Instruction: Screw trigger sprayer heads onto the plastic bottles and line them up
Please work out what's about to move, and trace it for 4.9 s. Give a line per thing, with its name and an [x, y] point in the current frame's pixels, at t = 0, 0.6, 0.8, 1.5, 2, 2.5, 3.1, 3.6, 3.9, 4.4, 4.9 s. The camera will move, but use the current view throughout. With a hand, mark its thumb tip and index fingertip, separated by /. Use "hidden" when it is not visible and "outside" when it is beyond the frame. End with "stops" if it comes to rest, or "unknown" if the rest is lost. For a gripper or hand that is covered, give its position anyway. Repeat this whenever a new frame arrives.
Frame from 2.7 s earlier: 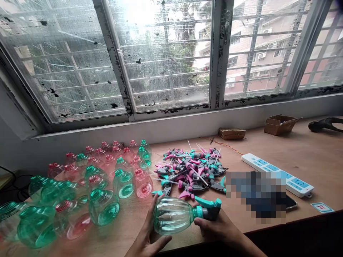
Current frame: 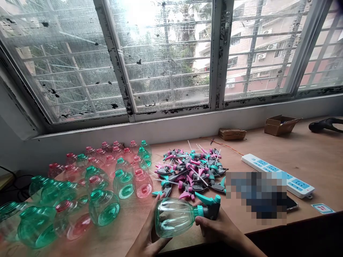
left hand: [170, 231]/[158, 194] [169, 238]/[162, 196] [171, 237]/[161, 195] [172, 243]/[160, 197] [170, 236]/[156, 197] [171, 236]/[158, 196] [171, 238]/[159, 196] stops
right hand: [196, 218]/[195, 207] [196, 219]/[194, 208] [195, 219]/[194, 208] [196, 219]/[196, 212] [196, 218]/[195, 213] [195, 218]/[193, 210] [195, 219]/[195, 217] [196, 220]/[194, 211] [196, 219]/[194, 212] [195, 220]/[192, 215] [195, 220]/[192, 214]

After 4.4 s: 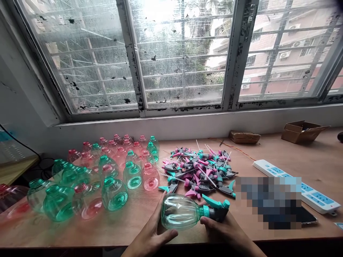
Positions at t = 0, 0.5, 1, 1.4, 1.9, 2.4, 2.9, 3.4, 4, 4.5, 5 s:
right hand: [201, 217]/[198, 213] [201, 217]/[197, 211] [202, 217]/[198, 212] [201, 217]/[198, 211] [201, 218]/[197, 210] [201, 219]/[196, 210] [201, 218]/[197, 210] [201, 218]/[197, 210] [202, 212]/[199, 204] [204, 210]/[203, 210] [205, 212]/[203, 211]

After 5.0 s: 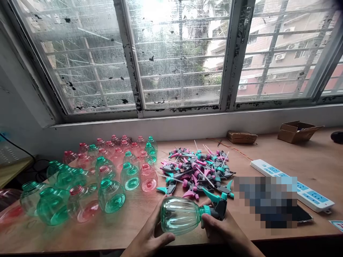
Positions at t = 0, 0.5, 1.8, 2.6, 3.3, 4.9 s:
left hand: [173, 236]/[166, 193] [173, 236]/[163, 193] [174, 232]/[165, 192] [173, 229]/[163, 191] [173, 233]/[162, 191] [167, 232]/[164, 190]

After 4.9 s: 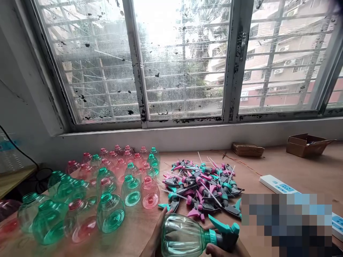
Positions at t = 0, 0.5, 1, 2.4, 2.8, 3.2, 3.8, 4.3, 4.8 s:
teal and grey trigger sprayer: hidden hidden [226, 238] [227, 239] [227, 236] [227, 235] [227, 234] [228, 232] [229, 231]
left hand: outside/[168, 207] [169, 240]/[169, 204] outside/[168, 210] outside/[166, 209] outside/[165, 207] outside/[168, 208] outside/[167, 208] [176, 250]/[169, 208] [177, 252]/[170, 209]

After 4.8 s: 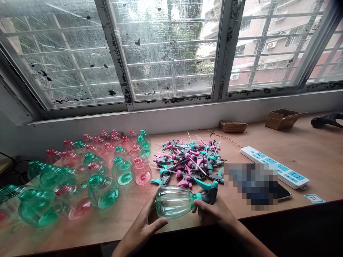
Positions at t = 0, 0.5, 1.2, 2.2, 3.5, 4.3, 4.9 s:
green plastic bottle: [175, 202] [175, 203] [176, 203] [173, 201] [168, 205] [166, 211] [169, 209]
teal and grey trigger sprayer: [209, 193] [210, 191] [210, 189] [208, 195] [200, 192] [202, 209] [208, 195]
left hand: [165, 215]/[159, 184] [167, 219]/[160, 184] [167, 219]/[159, 184] [166, 220]/[157, 183] [165, 221]/[161, 193] [167, 230]/[157, 185] [177, 238]/[157, 189]
right hand: [194, 200]/[195, 206] [195, 195]/[197, 207] [208, 185]/[197, 211] [195, 193]/[194, 211] [189, 194]/[192, 211] [191, 215]/[190, 204] [191, 205]/[193, 195]

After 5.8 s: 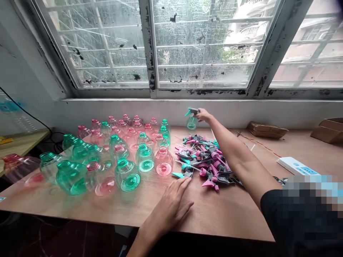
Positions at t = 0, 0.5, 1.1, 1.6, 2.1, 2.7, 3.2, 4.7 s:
pink plastic bottle: [164, 163] [164, 163] [164, 163] [164, 163] [172, 175] [185, 194] [199, 193] [205, 196]
pink and grey trigger sprayer: hidden hidden hidden hidden [214, 139] [238, 151] [239, 188] [249, 199]
left hand: [190, 205]/[194, 179] [187, 203]/[190, 179] [186, 201]/[184, 179] [172, 158]/[163, 141] unknown
right hand: [192, 113]/[193, 112] [192, 114]/[193, 113] [189, 112]/[191, 108] [217, 148]/[210, 141] [215, 140]/[209, 135] [234, 176]/[245, 172] [235, 198]/[237, 175] [234, 198]/[231, 195]

